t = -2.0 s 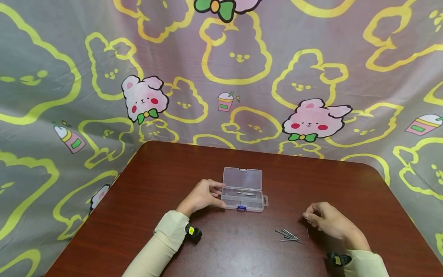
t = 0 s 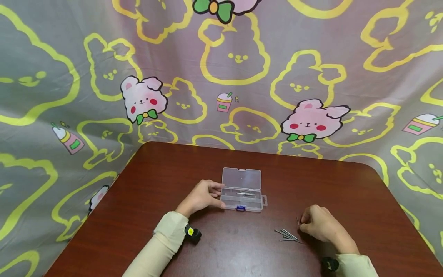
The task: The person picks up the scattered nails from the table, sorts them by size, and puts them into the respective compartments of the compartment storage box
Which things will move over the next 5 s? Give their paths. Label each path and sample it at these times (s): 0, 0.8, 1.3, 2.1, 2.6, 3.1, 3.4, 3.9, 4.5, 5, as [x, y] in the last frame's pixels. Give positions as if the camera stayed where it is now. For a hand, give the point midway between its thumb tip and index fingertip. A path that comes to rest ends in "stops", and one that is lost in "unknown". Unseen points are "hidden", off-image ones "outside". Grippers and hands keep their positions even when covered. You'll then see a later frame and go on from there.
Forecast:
short thin nail: hidden [302, 217] [292, 212] [279, 203] [272, 201] [266, 199] [261, 197] [257, 198] [253, 202] hidden
right hand: [304, 227] [302, 218] [294, 214] [282, 205] [274, 203] [269, 201] [264, 201] [259, 201] stops

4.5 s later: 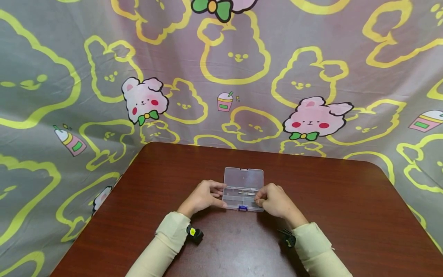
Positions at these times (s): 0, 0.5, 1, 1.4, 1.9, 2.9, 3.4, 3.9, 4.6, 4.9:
right hand: [258, 202] [259, 200] [268, 200] [276, 203] [285, 208] [298, 216] [304, 217] [302, 219] [300, 218] [299, 217]

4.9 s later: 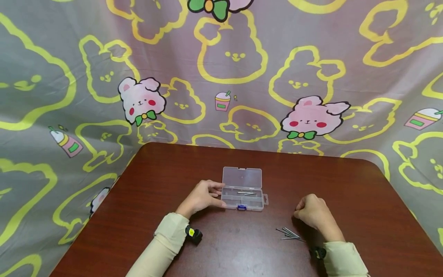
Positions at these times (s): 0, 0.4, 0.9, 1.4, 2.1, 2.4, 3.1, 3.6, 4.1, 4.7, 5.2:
short thin nail: hidden hidden hidden [296, 209] [287, 203] [283, 202] [276, 199] [268, 197] [260, 197] [256, 199] hidden
right hand: [297, 215] [296, 215] [299, 210] [298, 209] [291, 206] [288, 204] [278, 201] [270, 200] [261, 201] [257, 202] [254, 204]

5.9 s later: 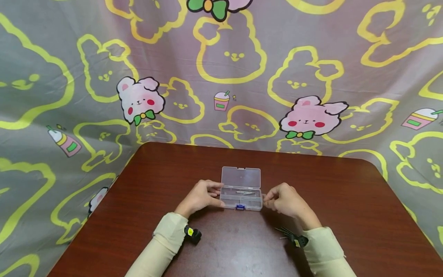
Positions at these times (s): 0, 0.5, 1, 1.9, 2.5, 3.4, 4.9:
long silver nail: [282, 232] [282, 232] [282, 232] [283, 229] [284, 227] [272, 216] [262, 196]
right hand: [266, 205] [272, 215] [274, 225] [275, 232] [277, 217] [273, 207] [265, 198]

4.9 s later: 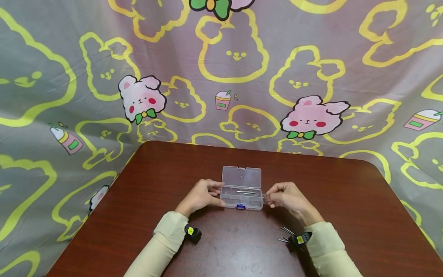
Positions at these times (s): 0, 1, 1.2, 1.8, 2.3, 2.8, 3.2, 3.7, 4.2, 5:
long silver nail: [263, 195] [256, 190] [254, 189] [249, 189] [251, 192] stops
right hand: [266, 198] [260, 194] [259, 193] [254, 192] [259, 191] [269, 200] [274, 208] [279, 217] [285, 227] [293, 235]

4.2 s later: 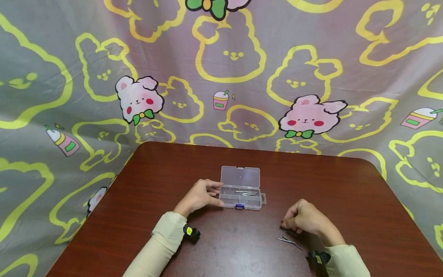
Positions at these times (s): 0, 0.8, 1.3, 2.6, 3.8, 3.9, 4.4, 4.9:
long silver nail: [289, 231] [287, 230] [289, 218] [277, 204] [258, 193] [257, 193] [248, 192] [243, 192]
right hand: [283, 227] [292, 234] [290, 224] [275, 208] [260, 197] [259, 196] [251, 196] [244, 197]

